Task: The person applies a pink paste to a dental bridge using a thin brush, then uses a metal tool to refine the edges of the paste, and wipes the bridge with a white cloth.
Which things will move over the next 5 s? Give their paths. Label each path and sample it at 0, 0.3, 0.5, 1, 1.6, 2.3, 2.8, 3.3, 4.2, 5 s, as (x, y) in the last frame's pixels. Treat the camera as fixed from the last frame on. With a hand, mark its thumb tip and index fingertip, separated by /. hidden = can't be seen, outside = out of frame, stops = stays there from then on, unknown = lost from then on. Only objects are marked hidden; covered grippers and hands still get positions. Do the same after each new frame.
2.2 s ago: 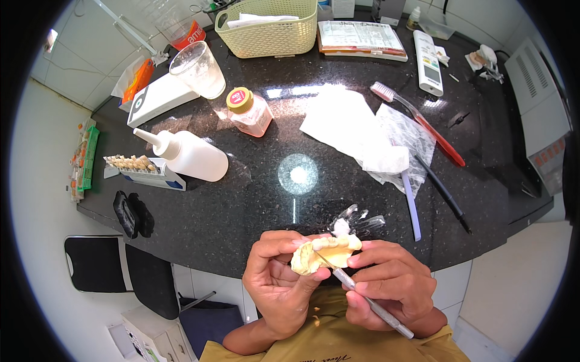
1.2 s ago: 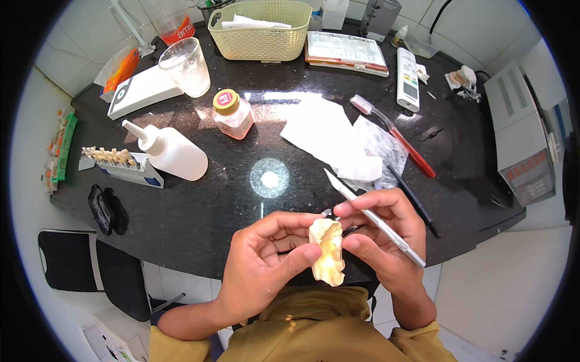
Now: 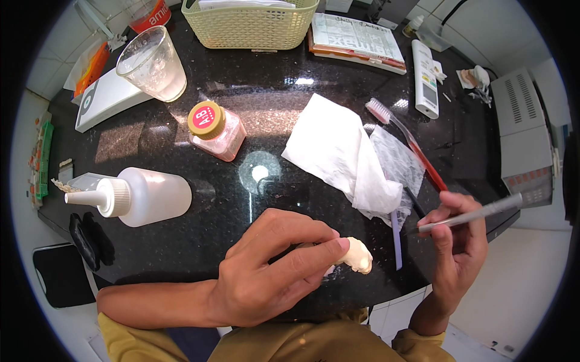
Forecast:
yellow dental model with bridge: (344, 253) (343, 256) (344, 259) (325, 254) (290, 240) (301, 243) (298, 244) (295, 246) (292, 252) (294, 256)
silver metal craft knife: (467, 216) (421, 183) (410, 184) (402, 192) stops
thin black brush: (416, 204) (416, 204) (416, 204) (416, 204) (463, 212) (190, 6) (435, 190) (442, 223) (384, 308) (382, 311)
left hand: (322, 260)/(345, 244) (322, 262)/(344, 246) (323, 264)/(344, 254) (312, 265)/(324, 242) (288, 254)/(294, 222) (295, 254)/(304, 221) (289, 259)/(293, 226) (283, 261)/(287, 230) (278, 265)/(284, 236) (285, 269)/(287, 236)
right hand: (436, 221)/(451, 191) (418, 214)/(429, 182) (415, 216)/(422, 189) (413, 232)/(420, 225) (470, 207)/(476, 200) (146, 26)/(163, 16) (450, 198)/(455, 175) (435, 222)/(441, 212) (358, 298)/(372, 290) (356, 298)/(369, 290)

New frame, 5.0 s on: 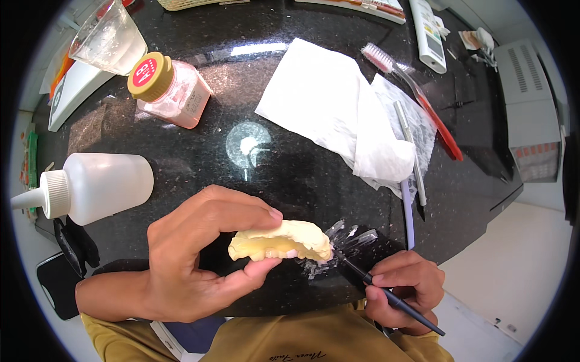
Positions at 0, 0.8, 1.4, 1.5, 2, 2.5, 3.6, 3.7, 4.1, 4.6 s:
yellow dental model with bridge: (281, 242) (271, 240) (279, 242) (279, 242) (280, 243) (282, 247) (299, 255) (299, 255) (299, 254) (292, 252)
thin black brush: (391, 295) (447, 218) (387, 297) (385, 297) (385, 296) (388, 315) (353, 309) stops
left hand: (272, 258)/(269, 218) (267, 256)/(262, 221) (268, 259)/(266, 223) (268, 259)/(267, 223) (272, 258)/(271, 223) (271, 259)/(275, 227) (278, 260)/(288, 236) stops
right hand: (362, 285)/(376, 277) (436, 200)/(447, 193) (356, 288)/(376, 280) (355, 287)/(374, 278) (356, 289)/(372, 279) (360, 321)/(375, 309) (332, 312)/(354, 299) (333, 314)/(355, 299) (332, 314)/(352, 300) (331, 316)/(351, 301)

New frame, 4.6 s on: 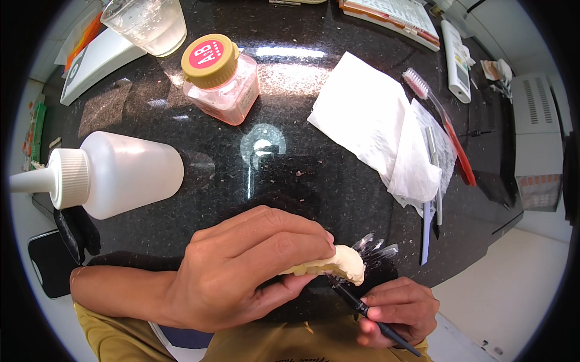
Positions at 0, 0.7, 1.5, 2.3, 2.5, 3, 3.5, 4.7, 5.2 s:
yellow dental model with bridge: (327, 261) (317, 257) (316, 256) (315, 258) (314, 258) (327, 263) (333, 265) (332, 265) (327, 269)
thin black brush: (373, 317) (397, 315) (394, 312) (395, 312) (394, 314) (366, 321) (368, 320) (369, 319) (371, 323)
right hand: (348, 323)/(370, 309) (374, 306)/(390, 298) (372, 306)/(387, 297) (374, 305)/(387, 297) (371, 310)/(386, 302) (346, 326)/(367, 321) (342, 323)/(365, 315) (343, 324)/(367, 314) (346, 329)/(371, 322)

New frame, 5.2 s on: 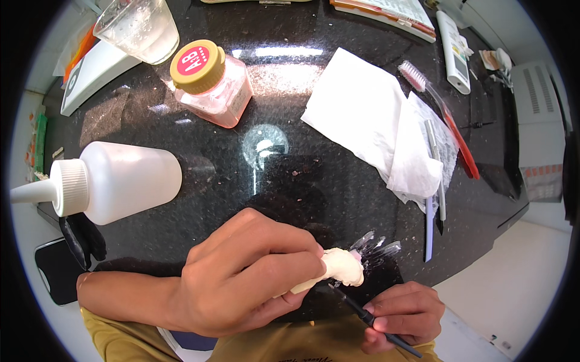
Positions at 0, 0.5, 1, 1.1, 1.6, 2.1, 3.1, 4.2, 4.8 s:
yellow dental model with bridge: (327, 268) (312, 287) (312, 286) (311, 285) (314, 285) (313, 285) (315, 281) (318, 266) (313, 258)
thin black brush: (374, 322) (359, 334) (357, 334) (356, 334) (359, 333) (359, 333) (391, 332) (398, 304) (397, 304)
left hand: (306, 278)/(318, 263) (303, 302)/(308, 289) (303, 299)/(308, 286) (303, 298)/(307, 285) (307, 298)/(307, 287) (306, 298)/(307, 285) (304, 293)/(313, 276) (299, 275)/(307, 255) (293, 271)/(303, 240)
right hand: (349, 328)/(374, 321) (337, 339)/(366, 338) (336, 332)/(360, 333) (337, 330)/(360, 332) (337, 331)/(361, 332) (337, 332)/(360, 333) (369, 335)/(389, 327) (376, 297)/(394, 288) (373, 295)/(390, 287)

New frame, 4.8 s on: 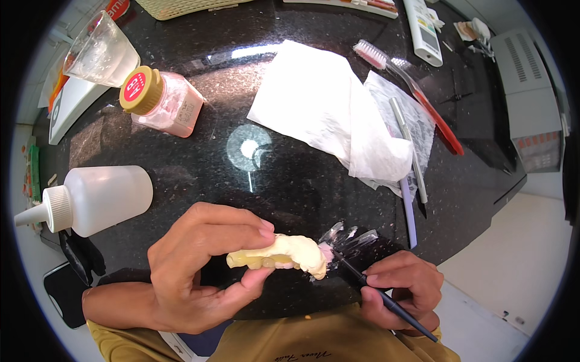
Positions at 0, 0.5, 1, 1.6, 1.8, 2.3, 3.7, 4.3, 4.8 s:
yellow dental model with bridge: (279, 254) (280, 254) (285, 256) (294, 263) (295, 263) (296, 264) (296, 265) (276, 250) (277, 251)
thin black brush: (382, 295) (386, 295) (384, 318) (348, 314) (347, 314) (348, 313) (349, 313) (386, 297) (380, 298)
left hand: (264, 268)/(261, 237) (270, 264)/(263, 237) (271, 272)/(267, 243) (275, 277)/(274, 255) (276, 277)/(273, 257) (277, 277)/(274, 257) (278, 278)/(276, 258) (258, 269)/(251, 237) (258, 271)/(250, 242)
right hand: (357, 287)/(372, 278) (360, 287)/(375, 278) (356, 330)/(373, 320) (325, 317)/(349, 312) (325, 315)/(348, 311) (327, 315)/(349, 311) (325, 315)/(349, 310) (363, 296)/(376, 285) (356, 292)/(370, 282)

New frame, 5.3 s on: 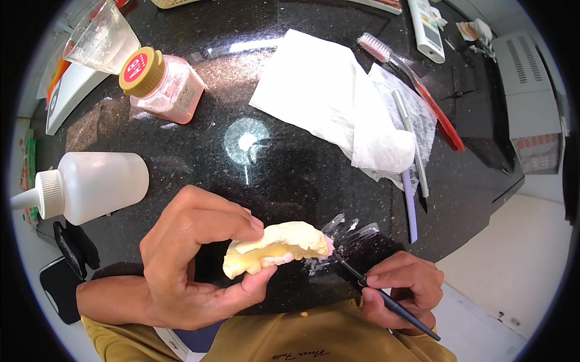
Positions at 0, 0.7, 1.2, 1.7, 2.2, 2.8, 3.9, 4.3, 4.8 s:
yellow dental model with bridge: (275, 246) (279, 247) (285, 250) (297, 257) (298, 257) (298, 257) (280, 245) stops
thin black brush: (384, 296) (386, 294) (369, 316) (346, 310) (351, 309) (349, 309) (391, 296) stops
left hand: (258, 265)/(250, 232) (261, 267)/(253, 234) (269, 266)/(266, 238) (276, 269)/(275, 246) (279, 270)/(278, 246) (279, 271)/(278, 247) (264, 263)/(259, 231) (265, 266)/(257, 234) (266, 270)/(259, 240)
right hand: (359, 287)/(373, 277) (359, 287)/(373, 278) (343, 322)/(361, 313) (324, 314)/(347, 310) (330, 312)/(351, 307) (323, 313)/(343, 307) (357, 286)/(369, 275) (361, 286)/(373, 276) (361, 286)/(373, 278)

